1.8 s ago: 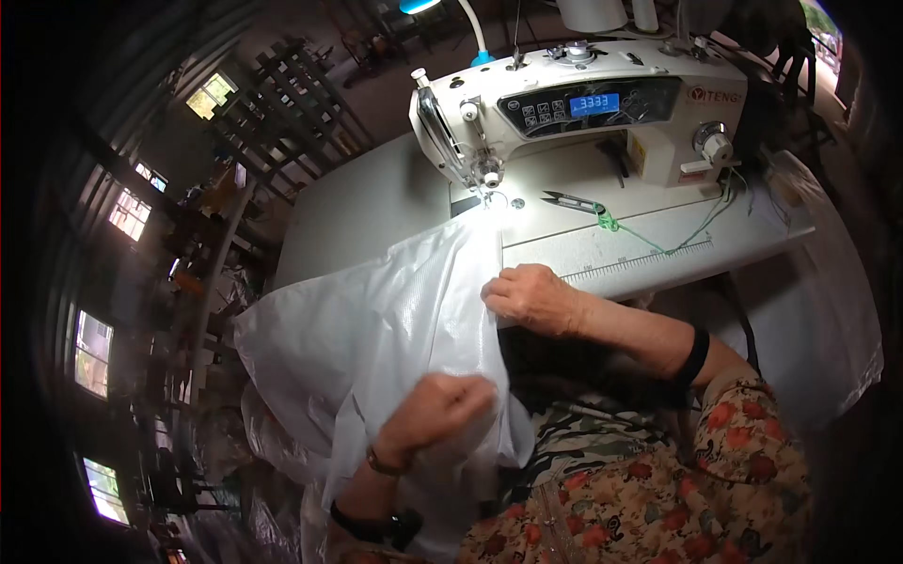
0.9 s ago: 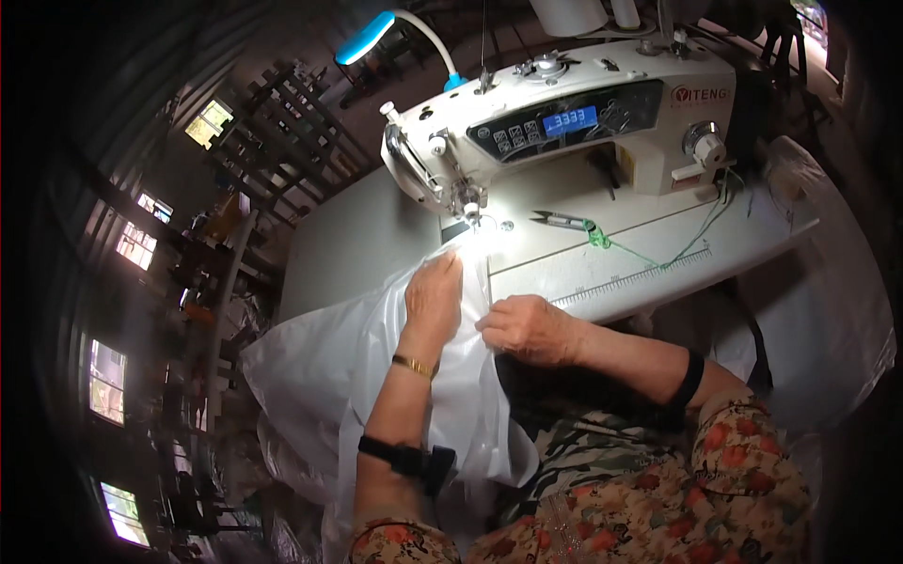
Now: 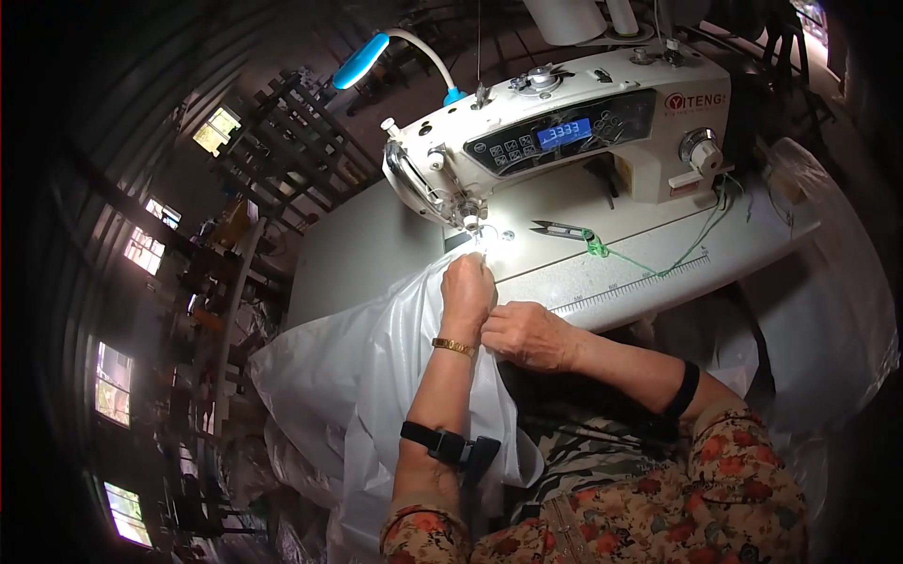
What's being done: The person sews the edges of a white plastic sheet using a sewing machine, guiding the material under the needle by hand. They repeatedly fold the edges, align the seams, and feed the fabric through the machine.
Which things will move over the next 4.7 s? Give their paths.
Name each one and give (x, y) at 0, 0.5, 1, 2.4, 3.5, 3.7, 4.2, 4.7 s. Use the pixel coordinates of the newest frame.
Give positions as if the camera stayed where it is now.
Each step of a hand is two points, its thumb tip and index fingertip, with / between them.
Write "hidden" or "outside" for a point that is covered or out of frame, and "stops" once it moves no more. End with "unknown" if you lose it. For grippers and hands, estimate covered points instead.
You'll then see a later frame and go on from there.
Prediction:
white plastic sheet: (384, 384) (385, 391) (388, 385) (390, 391) (394, 403) (395, 417) (405, 439) (410, 454)
left hand: (482, 266)/(479, 269) (478, 271)/(487, 269) (488, 270)/(497, 268) (489, 274)/(484, 265) (473, 300)/(473, 280) (516, 442)/(504, 434) (509, 505)/(504, 502) (513, 485)/(511, 483)
right hand: (497, 344)/(500, 343) (493, 306)/(497, 292) (488, 242)/(493, 241) (497, 263)/(499, 259) (530, 355)/(525, 340) (549, 425)/(551, 423) (578, 488)/(570, 484) (581, 438)/(584, 420)

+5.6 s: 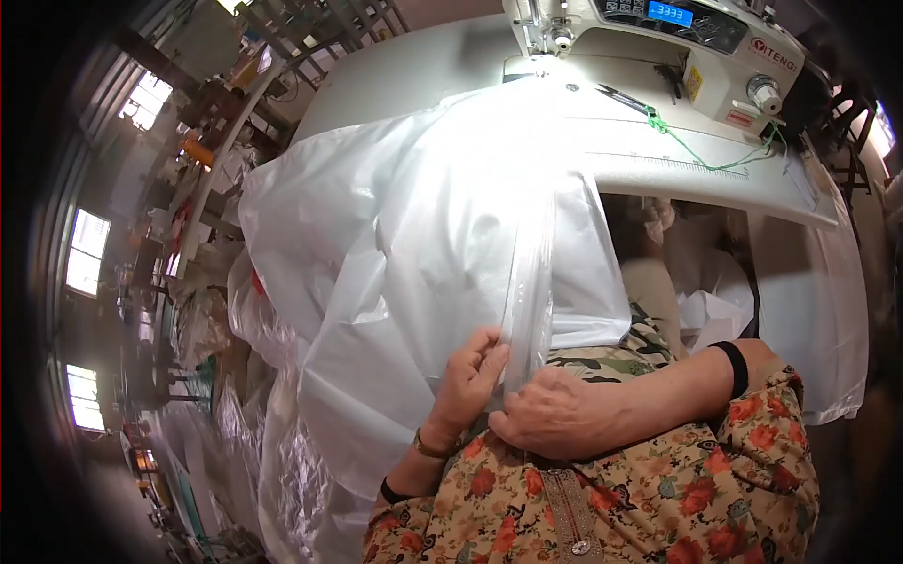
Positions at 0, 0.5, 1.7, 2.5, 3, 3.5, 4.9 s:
white plastic sheet: (409, 268) (398, 277) (398, 274) (395, 271) (374, 215) (378, 238) (392, 257)
left hand: (506, 350)/(510, 345) (507, 334)/(509, 334) (511, 341)/(509, 348) (537, 342)/(539, 349) (426, 294)/(426, 294) (503, 359)/(502, 354) (563, 361)/(554, 355)
right hand: (517, 426)/(524, 416) (516, 401)/(519, 386) (599, 265)/(617, 247) (541, 401)/(546, 385) (402, 289)/(397, 272) (525, 206)/(520, 206) (551, 104)/(554, 101)

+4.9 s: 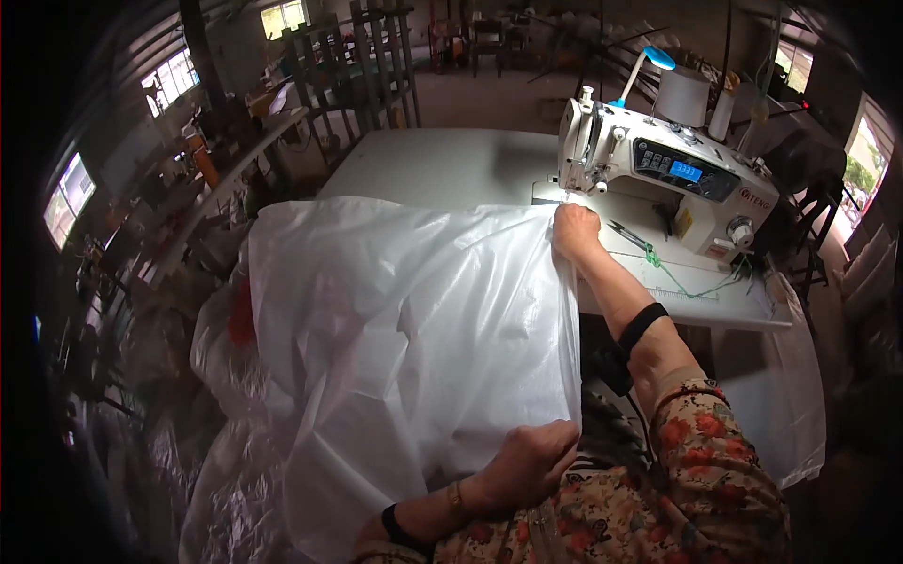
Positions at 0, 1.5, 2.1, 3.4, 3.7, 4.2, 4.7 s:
white plastic sheet: (409, 345) (416, 339) (416, 335) (425, 291) (419, 290) (418, 302) (421, 294)
left hand: (575, 448)/(567, 444) (583, 444)/(577, 436) (577, 426)/(571, 424) (566, 387)/(559, 387) (581, 348)/(574, 348) (572, 368)/(562, 370) (570, 415)/(567, 406)
right hand: (563, 229)/(564, 226) (564, 245)/(567, 243) (566, 237)/(566, 235) (547, 268)/(547, 269) (551, 245)/(554, 246) (575, 288)/(576, 279) (568, 288)/(570, 278)

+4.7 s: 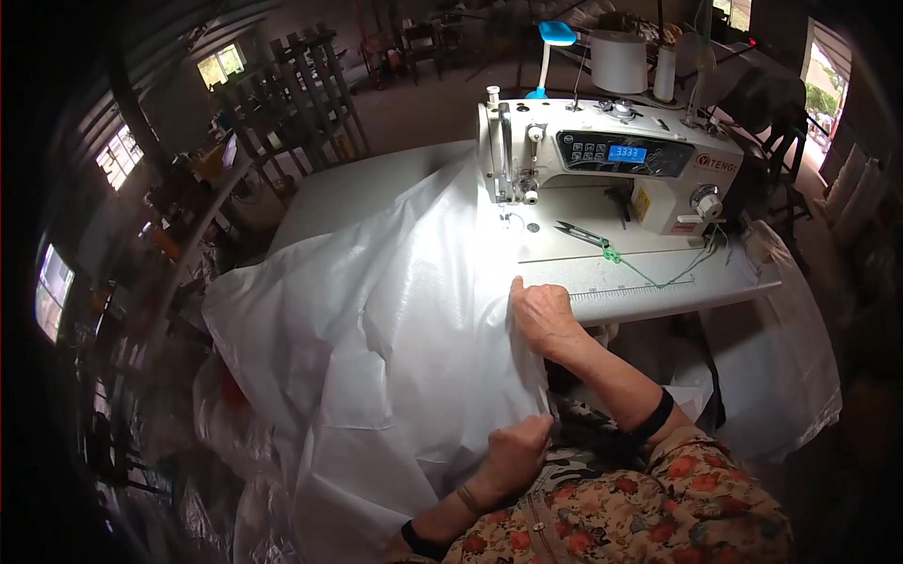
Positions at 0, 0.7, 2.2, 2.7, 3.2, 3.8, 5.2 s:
white plastic sheet: (374, 345) (372, 333) (367, 360) (376, 372) (370, 378) (368, 387) (356, 391)
left hand: (549, 437)/(544, 428) (536, 373)/(528, 367) (424, 421)/(418, 404) (515, 423)/(499, 391) (503, 404)/(489, 384) (497, 395)/(495, 397) (512, 361)/(513, 377)
right hand: (525, 305)/(526, 292) (510, 253)/(512, 252) (550, 417)/(542, 420) (576, 424)/(565, 427) (542, 435)/(545, 441) (533, 375)/(542, 359) (542, 402)/(535, 387)

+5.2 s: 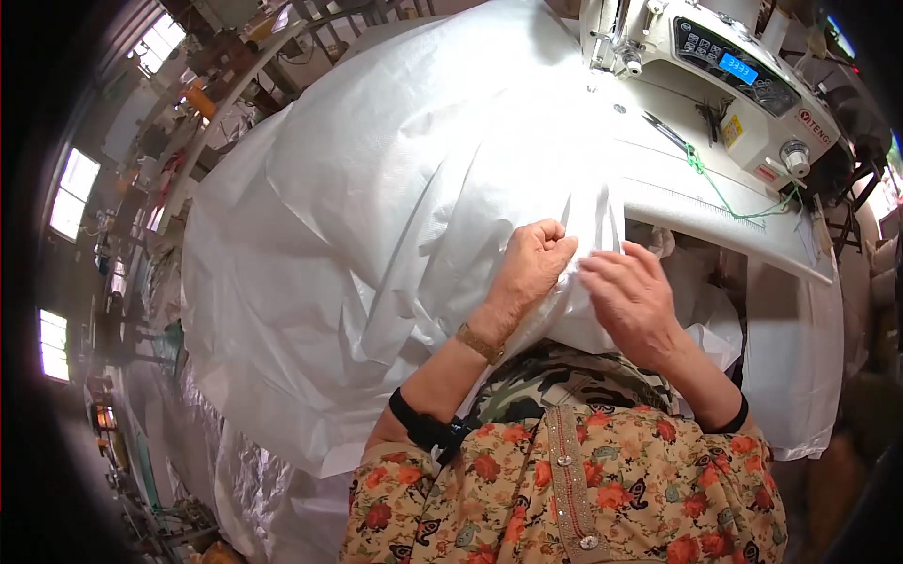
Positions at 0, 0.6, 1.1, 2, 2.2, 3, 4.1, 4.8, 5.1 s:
white plastic sheet: (388, 233) (390, 236) (388, 244) (380, 268) (383, 266) (384, 207) (400, 206) (405, 184) (404, 198)
left hand: (573, 237)/(568, 255) (581, 230)/(577, 250) (569, 287)/(573, 285) (557, 312)/(550, 318) (553, 309)/(546, 317) (545, 320)/(547, 317) (587, 337)/(577, 340) (596, 254)/(590, 255) (593, 263)/(587, 260)
right hand: (597, 291)/(596, 270) (569, 326)/(584, 327) (539, 372)/(550, 365) (539, 404)/(530, 393) (536, 400)/(526, 392) (464, 326)/(458, 326) (591, 178)/(597, 169) (577, 140)/(581, 136) (594, 138)/(598, 139)

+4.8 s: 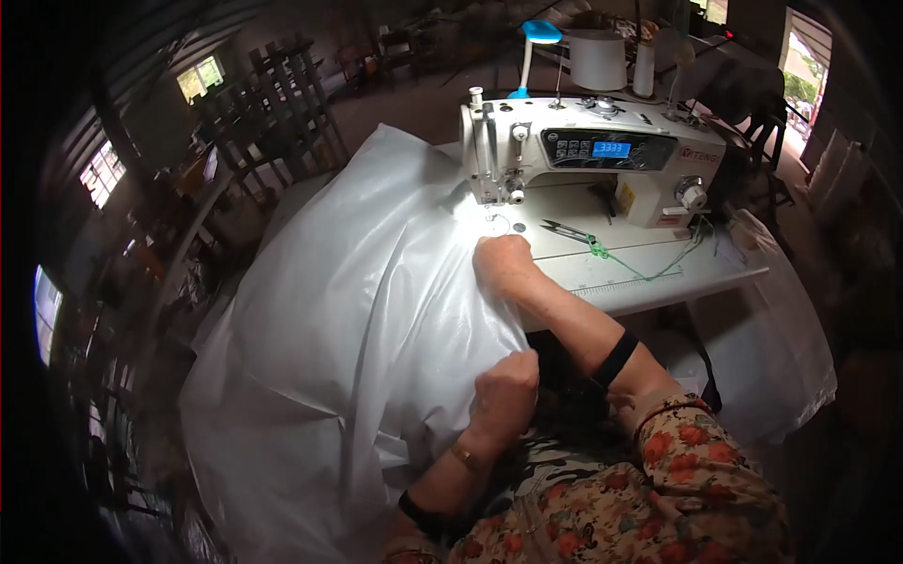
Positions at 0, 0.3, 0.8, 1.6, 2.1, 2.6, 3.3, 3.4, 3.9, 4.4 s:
white plastic sheet: (353, 352) (356, 363) (356, 365) (353, 356) (354, 355) (351, 351) (350, 355) (350, 358) (353, 353) (363, 369)
left hand: (532, 368)/(527, 371) (533, 375)/(527, 375) (545, 394)/(537, 393) (535, 344)/(523, 340) (541, 424)/(540, 415) (522, 392)/(510, 393) (477, 418)/(481, 399) (470, 417)/(474, 409) (426, 373)/(434, 372) (475, 367)/(477, 374)
right hand: (490, 267)/(493, 261) (504, 260)/(508, 258) (520, 304)/(519, 283) (500, 263)/(505, 263) (515, 286)/(517, 284) (498, 266)/(503, 263) (525, 338)/(523, 341) (511, 365)/(507, 369) (543, 345)/(485, 366) (551, 327)/(547, 318)

